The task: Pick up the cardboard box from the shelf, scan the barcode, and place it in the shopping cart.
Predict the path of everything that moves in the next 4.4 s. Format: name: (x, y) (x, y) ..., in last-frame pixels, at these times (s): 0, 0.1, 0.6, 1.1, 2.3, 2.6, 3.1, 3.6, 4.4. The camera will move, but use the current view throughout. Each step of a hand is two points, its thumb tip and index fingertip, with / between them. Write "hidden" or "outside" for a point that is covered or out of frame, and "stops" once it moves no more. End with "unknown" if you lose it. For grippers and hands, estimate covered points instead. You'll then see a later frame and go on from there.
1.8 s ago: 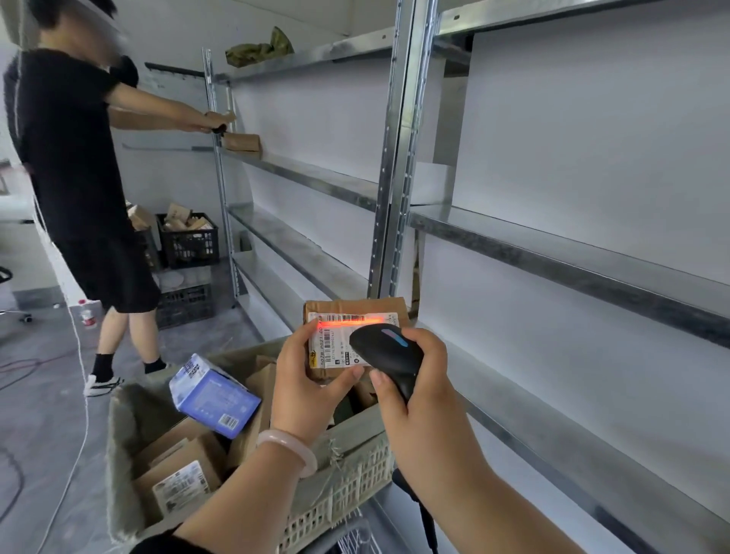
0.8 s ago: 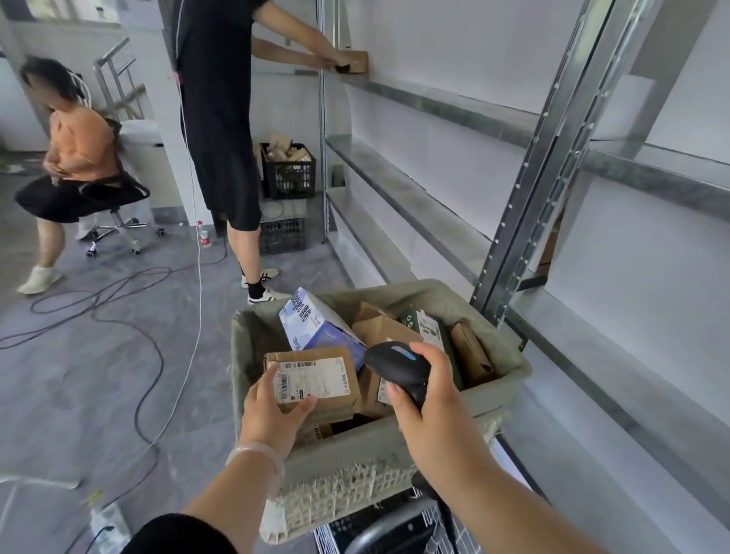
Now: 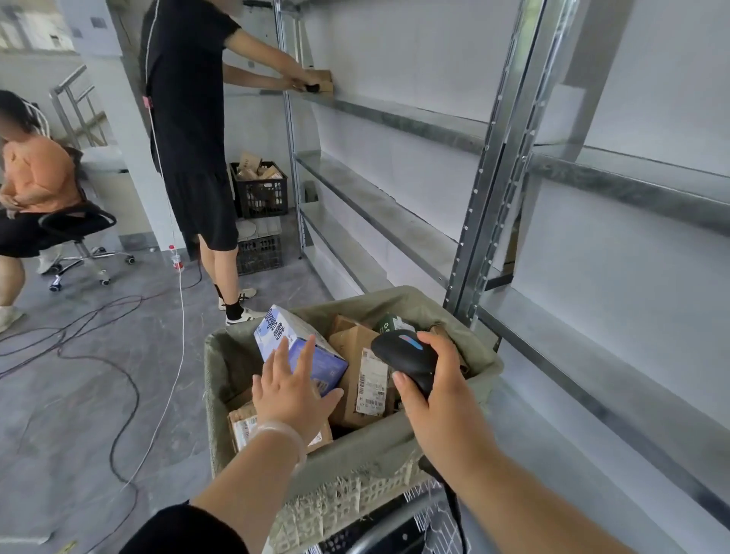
black handheld barcode scanner: (406, 356) (438, 347) outside hidden hidden hidden hidden hidden hidden
left hand: (339, 380)/(307, 330) (379, 360)/(349, 305) outside unknown
right hand: (396, 375)/(410, 336) (426, 367)/(446, 326) outside unknown

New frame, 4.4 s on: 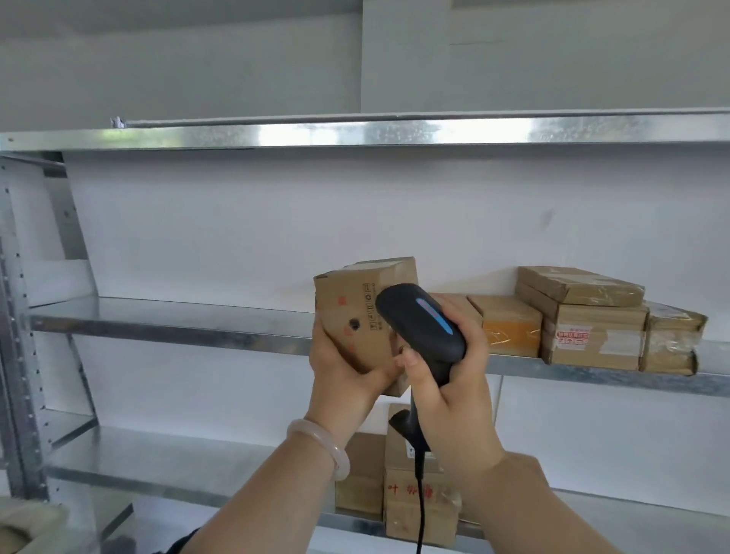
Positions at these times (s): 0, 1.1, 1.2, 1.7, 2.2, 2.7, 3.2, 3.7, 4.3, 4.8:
black handheld barcode scanner: (423, 328) (350, 354) (364, 350) (356, 350) (292, 384) (208, 453) (115, 459) outside outside outside
taped cardboard box with two white labels: (363, 318) (323, 354) (331, 355) (329, 359) (263, 380) (168, 440) (51, 508) outside outside outside
left hand: (406, 363)/(354, 309) (340, 375)/(295, 330) (332, 369)/(292, 330) (307, 362)/(291, 337) (230, 371)/(231, 356) (134, 432)/(129, 421) (7, 502)/(7, 494) outside outside outside
right hand: (406, 358)/(438, 308) (341, 380)/(362, 336) (352, 371)/(375, 331) (345, 374)/(366, 333) (287, 414)/(292, 361) (209, 492)/(198, 432) (117, 493)/(107, 439) outside outside outside

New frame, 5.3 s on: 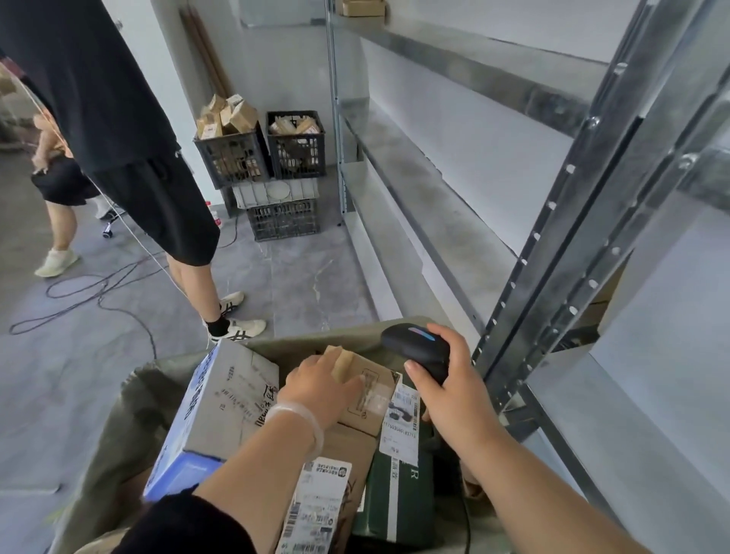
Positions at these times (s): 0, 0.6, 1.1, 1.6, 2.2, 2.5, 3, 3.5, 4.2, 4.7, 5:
black handheld barcode scanner: (419, 347) outside hidden hidden hidden hidden hidden hidden hidden hidden hidden
left hand: (362, 372)/(338, 343) outside/(518, 455) unknown
right hand: (405, 365)/(425, 326) outside unknown

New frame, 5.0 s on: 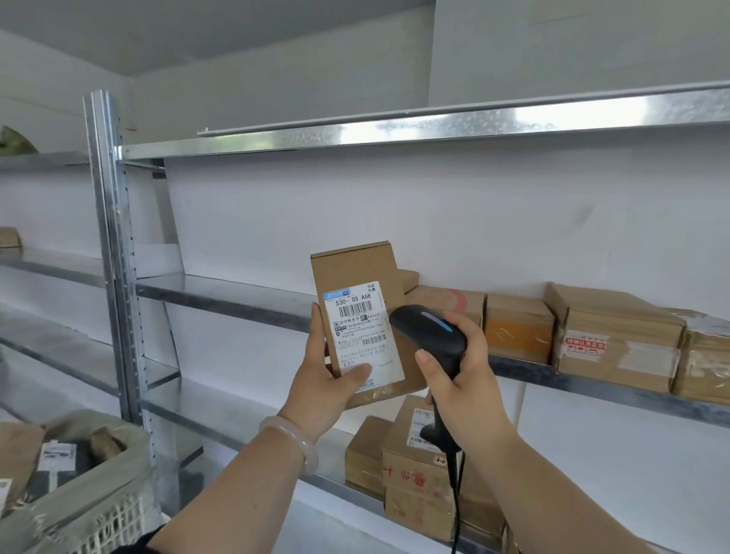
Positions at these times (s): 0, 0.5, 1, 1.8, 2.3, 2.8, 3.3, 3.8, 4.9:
black handheld barcode scanner: (431, 336) (374, 347) (369, 356) (297, 377) (81, 402) (43, 408) (84, 388) (80, 413) (193, 343)
flat cardboard box with white and blue label: (365, 324) (336, 337) (324, 342) (238, 385) outside outside (42, 395) (40, 436) (16, 406)
left hand: (370, 365)/(325, 302) (343, 375)/(301, 317) (332, 381)/(291, 325) (241, 419)/(197, 371) (15, 445)/outside outside (50, 414)/(25, 399) (34, 456)/(17, 440) (185, 348)/(186, 319)
right hand: (421, 355)/(444, 313) (362, 368)/(384, 321) (355, 379)/(374, 340) (286, 394)/(299, 354) (68, 421)/(92, 379) (31, 421)/(50, 387) (77, 398)/(87, 374) (72, 423)/(83, 401) (186, 354)/(198, 332)

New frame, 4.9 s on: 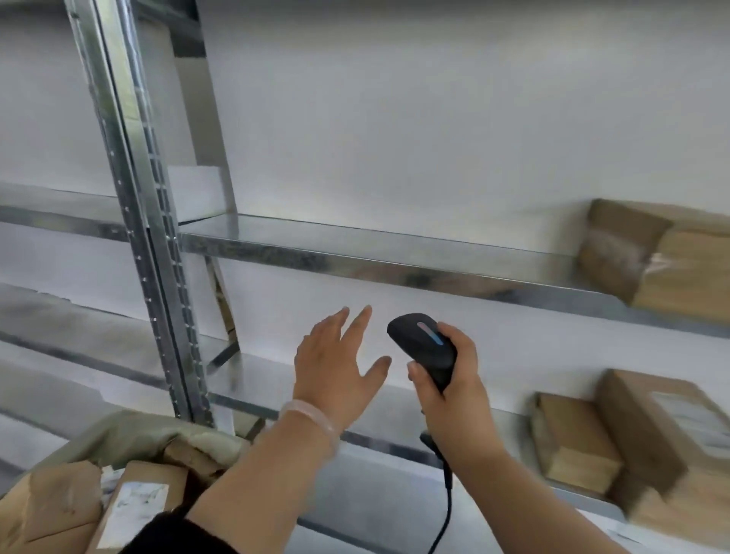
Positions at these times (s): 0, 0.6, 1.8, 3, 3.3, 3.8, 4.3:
black handheld barcode scanner: (425, 346) outside outside outside outside outside outside
left hand: (386, 349)/(364, 297) outside outside outside outside outside outside
right hand: (413, 365)/(435, 327) outside outside outside outside outside outside

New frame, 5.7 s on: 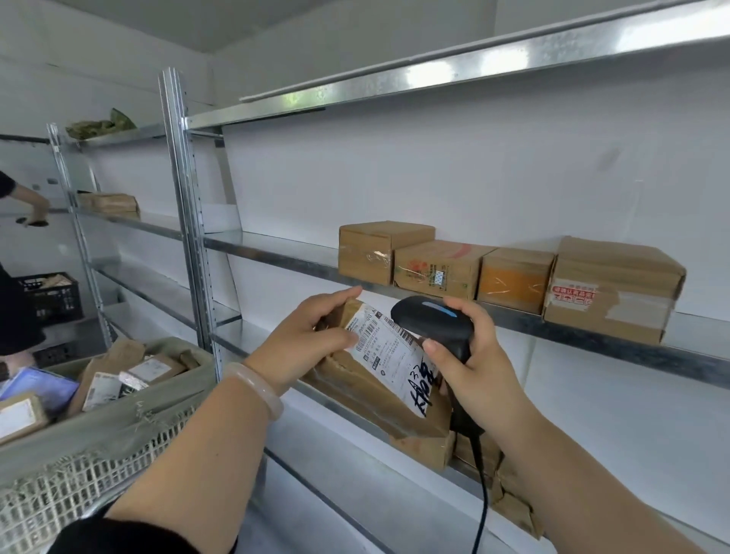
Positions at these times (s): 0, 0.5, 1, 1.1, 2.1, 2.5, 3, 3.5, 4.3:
black handheld barcode scanner: (436, 326) (433, 322) (451, 308) (453, 304) (456, 299) (429, 298) (348, 296) (226, 316) (141, 346)
cardboard box with black handwriting on label: (386, 377) (375, 356) (394, 329) (393, 327) (403, 335) (378, 336) (298, 333) (203, 343) (144, 351)
left hand: (362, 331)/(366, 286) (288, 274)/(323, 298) (351, 264)/(377, 267) (346, 267)/(366, 269) (388, 274)/(387, 269) (370, 337)/(362, 277) (294, 333)/(266, 278) (195, 345)/(162, 299) (152, 355)/(113, 313)
right hand: (425, 343)/(442, 301) (419, 337)/(445, 299) (433, 322)/(465, 288) (436, 317)/(469, 283) (439, 309)/(468, 278) (411, 309)/(439, 276) (336, 309)/(359, 277) (216, 340)/(233, 294) (132, 371)/(146, 324)

